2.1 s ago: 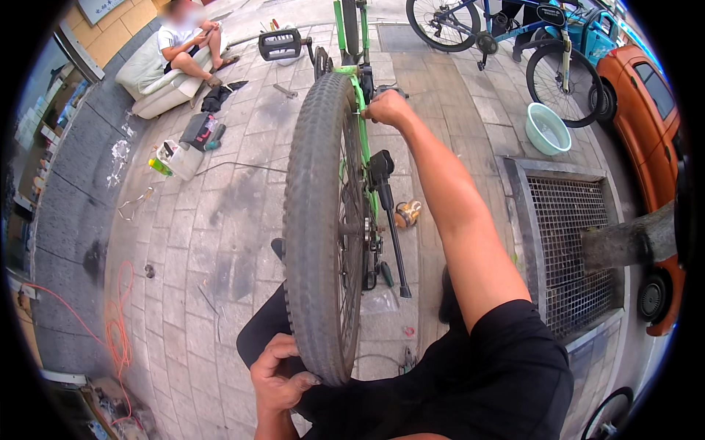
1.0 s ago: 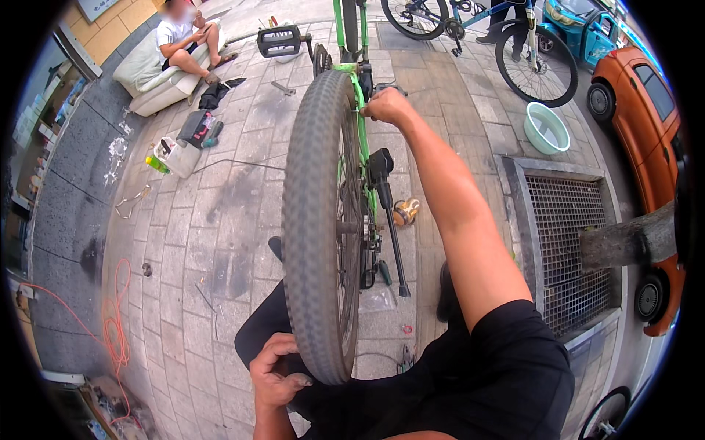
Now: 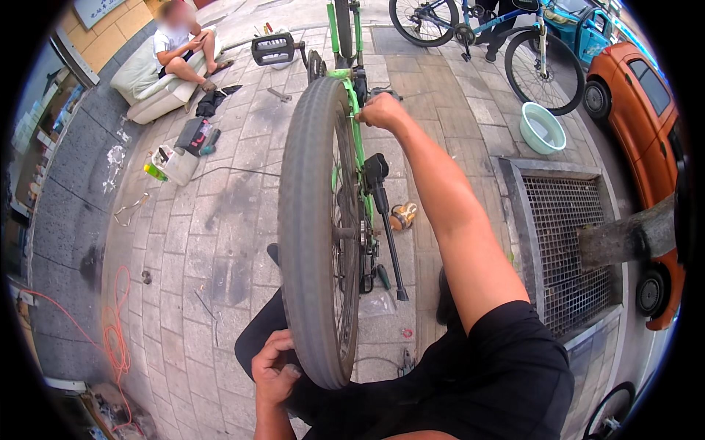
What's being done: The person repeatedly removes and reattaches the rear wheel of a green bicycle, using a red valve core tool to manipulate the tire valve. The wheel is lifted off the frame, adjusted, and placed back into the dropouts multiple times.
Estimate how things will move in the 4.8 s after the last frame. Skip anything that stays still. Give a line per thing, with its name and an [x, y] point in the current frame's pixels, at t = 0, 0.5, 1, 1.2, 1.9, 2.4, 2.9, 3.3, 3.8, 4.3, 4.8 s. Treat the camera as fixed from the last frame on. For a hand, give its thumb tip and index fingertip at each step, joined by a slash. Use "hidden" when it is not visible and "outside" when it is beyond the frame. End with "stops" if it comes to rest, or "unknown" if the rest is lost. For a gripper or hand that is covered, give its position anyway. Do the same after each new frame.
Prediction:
left hand: [299, 369]/[298, 343] [311, 395]/[299, 352] [320, 386]/[310, 366] [324, 385]/[314, 369] [317, 381]/[298, 347] [321, 387]/[309, 366] [298, 366]/[297, 334] [313, 382]/[305, 354] [316, 381]/[308, 363] [320, 384]/[317, 369] [319, 380]/[321, 367]

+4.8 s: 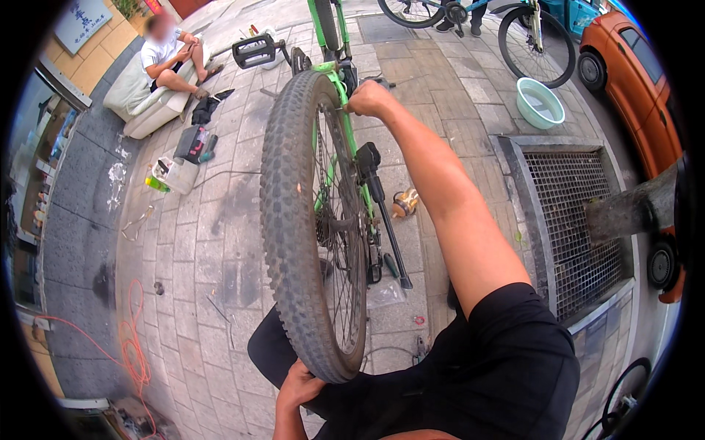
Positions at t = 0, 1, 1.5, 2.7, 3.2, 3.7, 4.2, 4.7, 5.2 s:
bicycle rear wheel with knobby tire: [317, 225] [307, 223] [310, 222] [333, 255] [318, 239] [301, 245] [285, 253] [259, 254] [309, 239]
small red valve/spoke tool: [420, 320] [420, 320] [420, 320] [420, 320] [420, 320] [420, 320] [420, 320] [403, 315] [379, 306]
thin metal rod: [340, 108] [337, 109] hidden [404, 151] [404, 289] hidden hidden hidden hidden
left hand: [331, 374]/[332, 361] [284, 79]/[317, 92] [278, 78]/[311, 90] [283, 314]/[303, 232] [298, 325]/[326, 307] [332, 298]/[349, 306] [341, 302]/[350, 308] [346, 315]/[355, 314] [348, 293]/[355, 288]
right hand: [347, 110]/[354, 106] [345, 109]/[351, 103] [346, 109]/[352, 102] [402, 158]/[403, 154] [418, 295]/[418, 293] [426, 306]/[426, 303] [433, 306]/[434, 303] [414, 325]/[413, 323] [377, 307]/[381, 303]

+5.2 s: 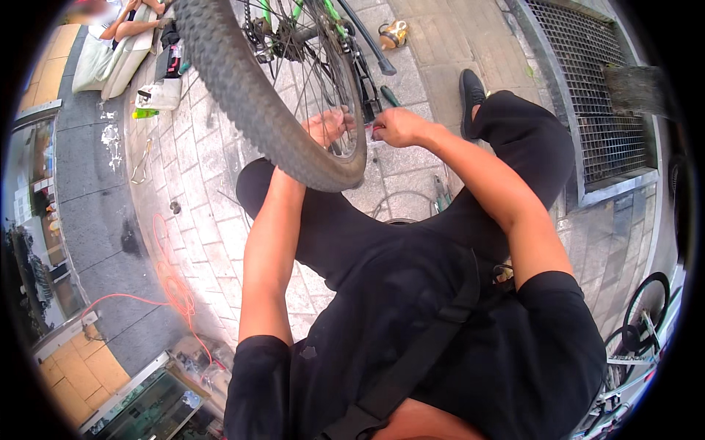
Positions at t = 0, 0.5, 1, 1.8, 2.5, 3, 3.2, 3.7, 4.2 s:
bicycle rear wheel with knobby tire: [281, 68] [279, 62] [279, 62] [297, 44] [305, 41] [315, 36] [314, 34] [304, 33] [304, 36]
small red valve/spoke tool: [377, 129] [357, 140] [357, 137] [349, 141] hidden hidden hidden [347, 140] [348, 126]
left hand: [335, 114]/[345, 113] [331, 112]/[344, 111] [335, 110]/[347, 112] [337, 114]/[348, 117] [350, 119]/[355, 126] [349, 116]/[354, 115] [348, 105]/[355, 116] [339, 104]/[345, 115] [340, 110]/[343, 118]
right hand: [377, 135]/[383, 133] [356, 131]/[361, 139] [354, 128]/[362, 135] [343, 129]/[347, 142] [348, 131]/[355, 142] [346, 128]/[358, 125] [345, 127]/[357, 129] [347, 129]/[349, 137] [341, 135]/[352, 137]

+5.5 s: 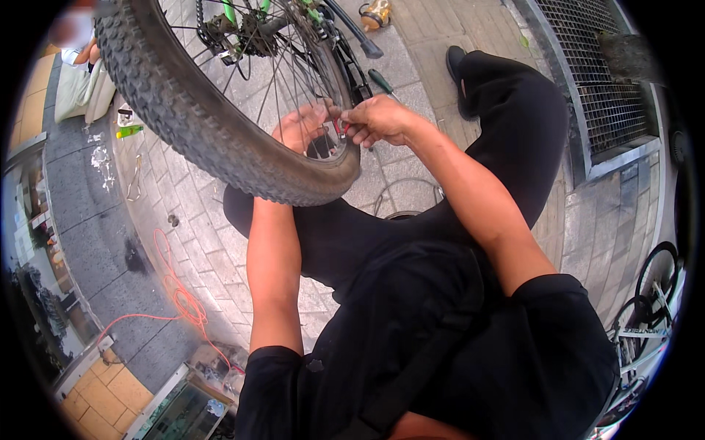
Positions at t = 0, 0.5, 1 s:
bicycle rear wheel with knobby tire: [240, 68] [241, 71] [257, 47]
left hand: [316, 107]/[328, 104] [316, 105]/[332, 109] [329, 117]/[336, 120]

